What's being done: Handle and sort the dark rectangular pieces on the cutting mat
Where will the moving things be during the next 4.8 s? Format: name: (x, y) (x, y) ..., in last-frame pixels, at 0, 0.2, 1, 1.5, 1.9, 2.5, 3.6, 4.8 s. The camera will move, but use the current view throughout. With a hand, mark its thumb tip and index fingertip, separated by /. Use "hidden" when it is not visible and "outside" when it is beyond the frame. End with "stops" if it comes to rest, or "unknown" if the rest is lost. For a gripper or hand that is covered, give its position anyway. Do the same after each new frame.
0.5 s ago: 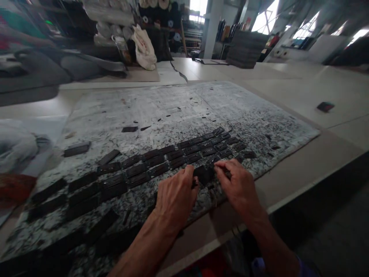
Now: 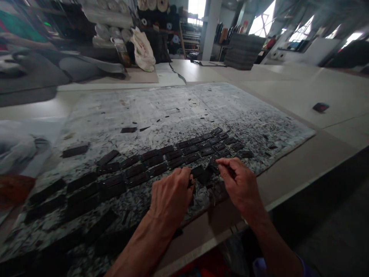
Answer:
bunch of dark strips: (191, 183) (191, 184) (186, 198) (190, 196) (194, 196) (190, 200) (192, 191) hidden
matte dark rectangular piece: hidden hidden hidden hidden hidden hidden (207, 190) (208, 165)
left hand: (189, 177)/(188, 181) (189, 177)/(188, 180) (183, 195)/(188, 191) (185, 194)/(193, 186) (192, 191)/(202, 180) (196, 179)/(202, 174) (210, 190)/(209, 190) (192, 193)/(208, 173)
right hand: (222, 166)/(216, 163) (221, 167)/(215, 163) (203, 193)/(197, 178) (203, 198)/(197, 181) (209, 205)/(195, 190) (209, 198)/(203, 195) (215, 198)/(217, 206) (215, 159)/(213, 162)

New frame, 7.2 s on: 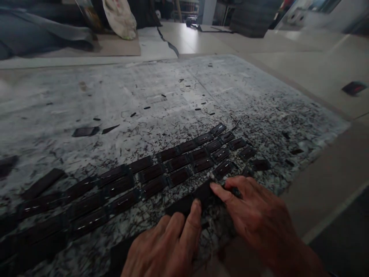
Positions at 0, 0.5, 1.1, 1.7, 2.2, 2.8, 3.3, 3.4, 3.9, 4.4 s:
matte dark rectangular piece: (203, 192) (205, 192) (207, 193) (207, 194) (205, 198) (204, 196) (213, 197) (215, 197) (224, 198) (224, 198)
glossy dark rectangular piece: (224, 169) (224, 169) (224, 169) (219, 166) (219, 167) (215, 174) (219, 173) (219, 173) (224, 173) (224, 173)
left hand: (175, 235)/(197, 204) (183, 233)/(199, 205) (191, 223)/(198, 206) (191, 224)/(199, 206) (189, 219)/(198, 210) (189, 224)/(199, 209) (195, 207)/(208, 197) (201, 201)/(211, 196) (204, 194)/(211, 192) (204, 197)/(218, 182)
right hand: (234, 195)/(214, 186) (233, 191)/(215, 180) (249, 203)/(229, 192) (239, 188)/(221, 174) (237, 187)/(219, 175) (216, 187)/(214, 173) (230, 182)/(215, 171) (233, 182)/(216, 172) (261, 176)/(245, 163) (251, 192)/(250, 190)

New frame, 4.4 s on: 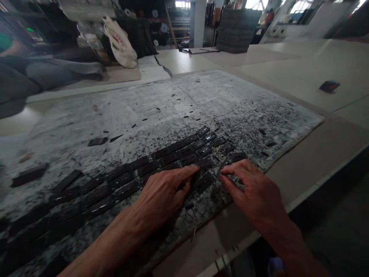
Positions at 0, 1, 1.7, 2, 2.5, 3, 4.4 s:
bunch of dark strips: hidden (177, 199) (174, 213) (180, 232) (185, 232) hidden hidden
matte dark rectangular piece: (204, 182) (190, 180) stops
matte dark rectangular piece: hidden hidden (194, 203) (206, 204) (208, 188) (204, 183) (203, 182)
left hand: (186, 182)/(199, 171) (187, 166)/(195, 169) (185, 174)/(192, 176) (205, 201)/(201, 209) (192, 216)/(190, 229) (193, 227)/(205, 199) (197, 218)/(201, 195)
right hand: (223, 176)/(223, 175) (214, 173)/(215, 173) (210, 200)/(207, 208) (216, 199)/(214, 208) (220, 183)/(221, 190) (212, 176)/(214, 182) (223, 181)/(211, 172)

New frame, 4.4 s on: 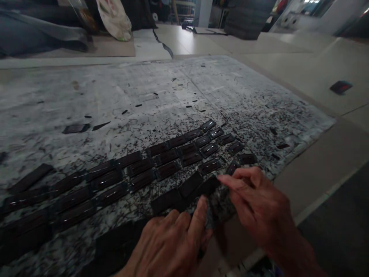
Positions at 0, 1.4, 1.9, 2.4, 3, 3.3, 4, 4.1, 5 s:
bunch of dark strips: hidden hidden hidden hidden (199, 232) (187, 242) hidden hidden (177, 248)
left hand: (199, 231)/(204, 203) (199, 230)/(205, 203) (200, 231)/(205, 203) (195, 232)/(203, 203) (201, 231)/(204, 210) (200, 238)/(202, 221) (184, 221)/(187, 195) (184, 220)/(187, 193) (187, 215)/(193, 196)
right hand: (232, 188)/(218, 177) (234, 197)/(219, 185) (232, 189)/(215, 177) (235, 188)/(219, 178) (219, 208)/(208, 190) (219, 210)/(204, 192) (218, 203)/(203, 188) (216, 200)/(200, 184) (220, 225)/(215, 208)

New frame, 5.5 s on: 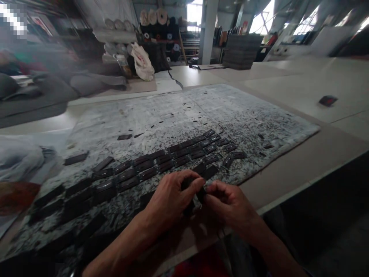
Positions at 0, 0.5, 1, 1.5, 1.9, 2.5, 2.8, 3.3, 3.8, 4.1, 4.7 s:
bunch of dark strips: (189, 202) (198, 204) (207, 204) (201, 199) (202, 191) hidden hidden hidden hidden hidden hidden
matte dark rectangular piece: (201, 194) (210, 195) (214, 184) (220, 175) (220, 156) (209, 160) stops
left hand: (203, 179)/(203, 187) (212, 184)/(202, 197) (214, 179)/(210, 196) (209, 174)/(214, 180) (206, 180)/(205, 191) (199, 183)/(211, 166) (200, 184)/(210, 164) (196, 184)/(209, 166) stops
right hand: (203, 197)/(204, 201) (210, 193)/(211, 197) (219, 187)/(219, 191) (227, 177)/(226, 181) (227, 156)/(225, 158) (215, 155)/(215, 160) (214, 156)/(214, 161) (216, 155)/(214, 157) (217, 155)/(218, 157) (217, 155)/(218, 159) (225, 150)/(219, 150)

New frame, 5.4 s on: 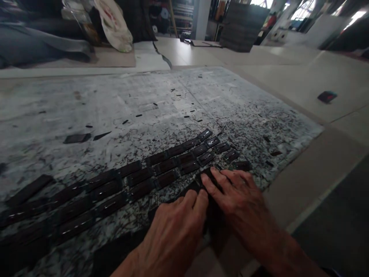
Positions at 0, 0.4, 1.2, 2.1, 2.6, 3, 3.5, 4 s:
bunch of dark strips: hidden (192, 231) (187, 245) (186, 258) (200, 268) (228, 240) hidden hidden
matte dark rectangular piece: hidden hidden hidden hidden (221, 220) (241, 196) (252, 193) (256, 196)
left hand: (190, 216)/(208, 206) (197, 198)/(207, 188) (201, 206)/(200, 192) (206, 210)/(205, 197) (222, 225)/(225, 222) (239, 232)/(248, 239) (230, 184)/(222, 176) (231, 187)/(226, 178)
right hand: (212, 194)/(203, 178) (215, 194)/(200, 183) (220, 176)/(210, 170) (221, 198)/(212, 192) (225, 227)/(220, 225) (252, 189)/(249, 191) (259, 184)/(256, 188) (265, 189)/(262, 192)

